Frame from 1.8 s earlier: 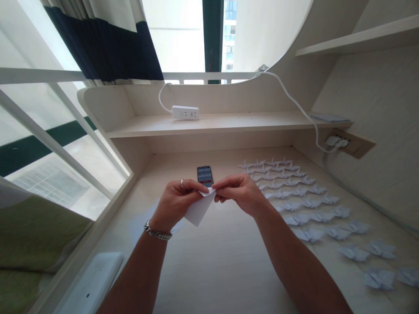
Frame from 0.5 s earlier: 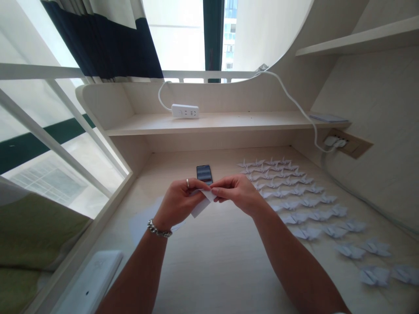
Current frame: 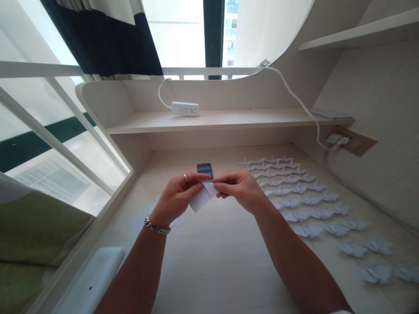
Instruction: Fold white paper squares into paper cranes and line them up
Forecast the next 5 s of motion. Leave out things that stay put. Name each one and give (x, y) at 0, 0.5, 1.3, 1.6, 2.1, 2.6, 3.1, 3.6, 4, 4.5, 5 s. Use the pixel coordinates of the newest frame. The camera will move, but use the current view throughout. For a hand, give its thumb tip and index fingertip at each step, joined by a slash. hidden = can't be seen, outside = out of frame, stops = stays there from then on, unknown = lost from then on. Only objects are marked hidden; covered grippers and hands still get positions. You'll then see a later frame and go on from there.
left hand: (206, 186)/(209, 179) (210, 187)/(210, 186) (209, 187)/(209, 182) (210, 187)/(209, 184) (211, 187)/(210, 184) (211, 187)/(208, 182) (209, 186)/(206, 182) (208, 185)/(206, 182) (210, 187)/(207, 184) (208, 187)/(206, 185) (207, 188)/(204, 185)

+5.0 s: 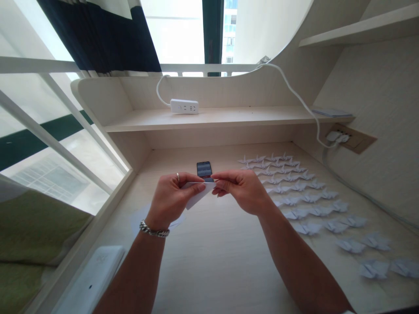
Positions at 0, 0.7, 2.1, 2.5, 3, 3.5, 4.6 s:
left hand: (207, 186)/(204, 183) (208, 184)/(204, 182) (204, 177)/(201, 172) (199, 172)/(197, 170) (208, 180)/(200, 176) (207, 180)/(198, 174) (203, 177)/(200, 180)
right hand: (214, 182)/(209, 177) (220, 173)/(217, 181) (208, 180)/(211, 188) (209, 180)/(210, 187) (207, 185)/(210, 191) (207, 185)/(208, 190) (211, 182)/(213, 187)

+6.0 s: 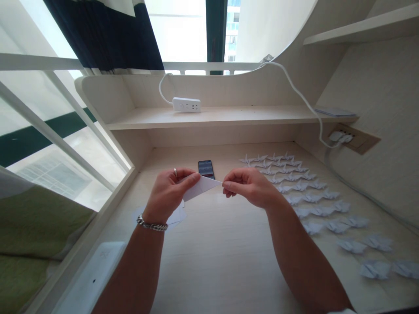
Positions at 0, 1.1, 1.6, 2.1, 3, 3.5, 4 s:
folded white paper square: (200, 187) (206, 194) (201, 189) (202, 187) (204, 199) (219, 196) (208, 186)
left hand: (202, 176)/(198, 178) (214, 184)/(212, 189) (201, 178)/(197, 179) (205, 176)/(201, 178) (209, 185)/(208, 191) (210, 188)/(210, 192) (212, 180)/(211, 183)
right hand: (222, 184)/(224, 188) (214, 186)/(215, 191) (227, 188)/(227, 191) (216, 180)/(218, 184) (228, 169)/(231, 175) (226, 169)/(231, 175) (219, 178)/(221, 180)

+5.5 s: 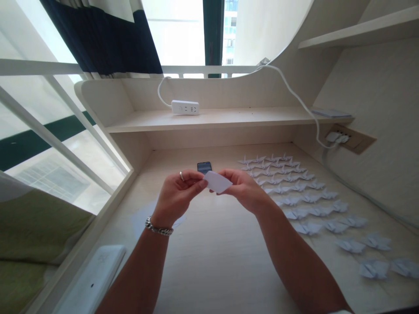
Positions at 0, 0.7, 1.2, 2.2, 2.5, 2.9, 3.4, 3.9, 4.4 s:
folded white paper square: (217, 181) (212, 189) (211, 189) (208, 193) (206, 194) (207, 193) (213, 183) (210, 192) (209, 196)

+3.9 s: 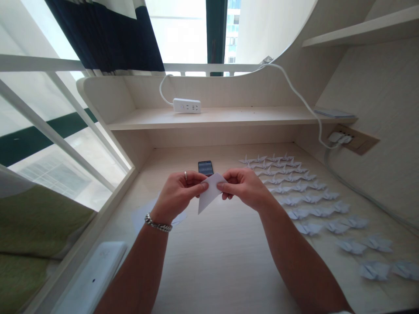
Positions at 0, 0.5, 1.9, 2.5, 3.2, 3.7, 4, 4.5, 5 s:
folded white paper square: (210, 191) (209, 195) (207, 194) (207, 192) (206, 191) (207, 191) (206, 187) (203, 185) (203, 183)
left hand: (212, 186)/(211, 183) (208, 186)/(209, 185) (213, 188)/(207, 178) (212, 186)/(206, 177) (209, 176)/(207, 172) (212, 178)/(206, 172) (213, 180)/(208, 173) (212, 180)/(207, 176) (210, 177)/(204, 175)
right hand: (214, 187)/(216, 186) (221, 184)/(214, 183) (208, 188)/(210, 185) (209, 188)/(209, 181) (209, 186)/(210, 181) (208, 183)/(210, 180) (209, 183)/(210, 179) (208, 184)/(209, 176) (210, 181)/(209, 175)

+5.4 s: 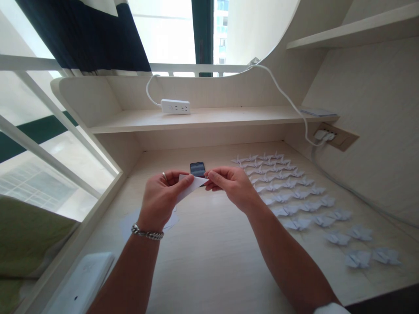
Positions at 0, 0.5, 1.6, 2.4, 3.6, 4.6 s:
folded white paper square: (191, 185) (192, 189) (193, 195) (186, 186) (192, 190) (198, 196)
left hand: (195, 178)/(190, 176) (199, 181)/(195, 179) (199, 179)/(195, 189) (188, 175)/(185, 181) (197, 177)/(196, 185) (202, 182)/(198, 188)
right hand: (206, 174)/(203, 176) (200, 182)/(201, 183) (201, 186)/(202, 190) (209, 179)/(211, 186) (199, 183)/(205, 197) (200, 186)/(202, 192)

